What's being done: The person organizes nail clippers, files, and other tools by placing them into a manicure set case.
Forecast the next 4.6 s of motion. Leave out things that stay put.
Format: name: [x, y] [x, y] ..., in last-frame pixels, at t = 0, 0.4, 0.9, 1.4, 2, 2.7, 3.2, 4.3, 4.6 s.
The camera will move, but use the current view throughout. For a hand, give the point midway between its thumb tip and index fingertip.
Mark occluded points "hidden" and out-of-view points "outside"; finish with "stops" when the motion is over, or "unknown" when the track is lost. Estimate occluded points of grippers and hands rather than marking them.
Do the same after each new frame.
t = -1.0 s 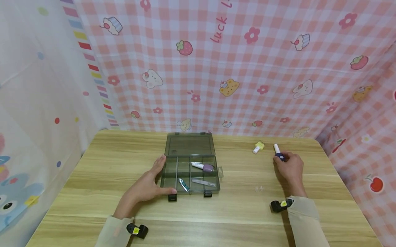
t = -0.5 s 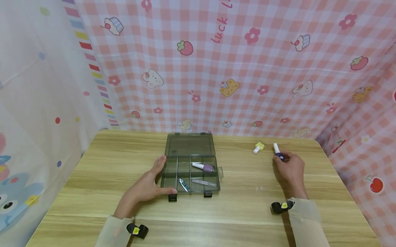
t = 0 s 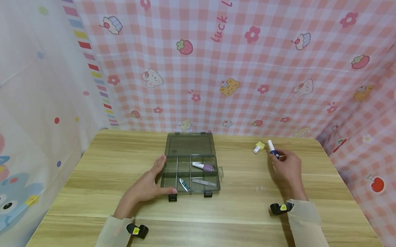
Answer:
dark blue nail polish bottle with white cap: [273, 150] [267, 148] [256, 147] [246, 148] [230, 151] [215, 155] [209, 160] [204, 170] [204, 170]
right hand: [268, 150] [264, 149] [254, 149] [244, 149] [228, 152] [215, 155] [209, 159] [231, 145] [238, 144]

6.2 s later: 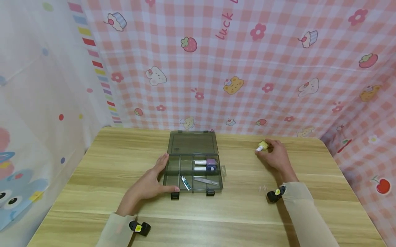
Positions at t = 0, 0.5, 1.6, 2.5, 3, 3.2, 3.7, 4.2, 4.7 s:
yellow nail polish bottle with white cap: [262, 146] [260, 146] [240, 149] [221, 153] [213, 156] [212, 157] [203, 161] stops
right hand: [257, 145] [256, 144] [237, 148] [218, 152] [210, 156] [209, 156] [212, 154] [219, 156] [230, 157]

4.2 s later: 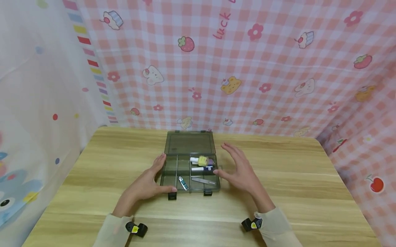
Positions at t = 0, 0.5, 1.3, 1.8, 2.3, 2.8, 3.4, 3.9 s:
clear false nail tip: [262, 187] [262, 187] [262, 187] [262, 187] [262, 187] [262, 186] [259, 184] [251, 179]
right hand: [216, 156] [227, 156] [247, 169] [255, 180] [258, 182] [258, 184] [256, 182] [249, 177]

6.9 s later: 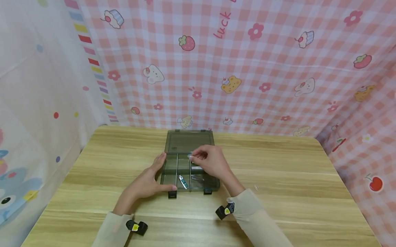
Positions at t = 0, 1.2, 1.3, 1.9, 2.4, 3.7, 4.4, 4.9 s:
clear false nail tip: [256, 187] [256, 187] [256, 187] [256, 187] [256, 187] [256, 187] [255, 186] [250, 181]
right hand: [191, 156] [193, 150] [197, 149] [218, 148] [235, 155] [251, 184] [252, 184] [247, 178]

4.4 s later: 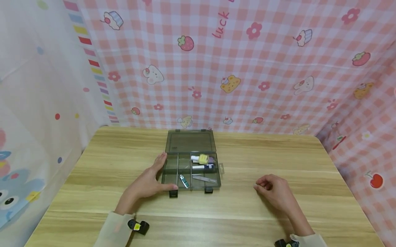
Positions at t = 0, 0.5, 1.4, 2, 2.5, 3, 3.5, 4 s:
clear false nail tip: [256, 185] [251, 179] [234, 164] [220, 158] [206, 156] [193, 155] [186, 154] hidden
right hand: [252, 182] [248, 177] [231, 164] [218, 158] [204, 155] [194, 154] [186, 154] [189, 153]

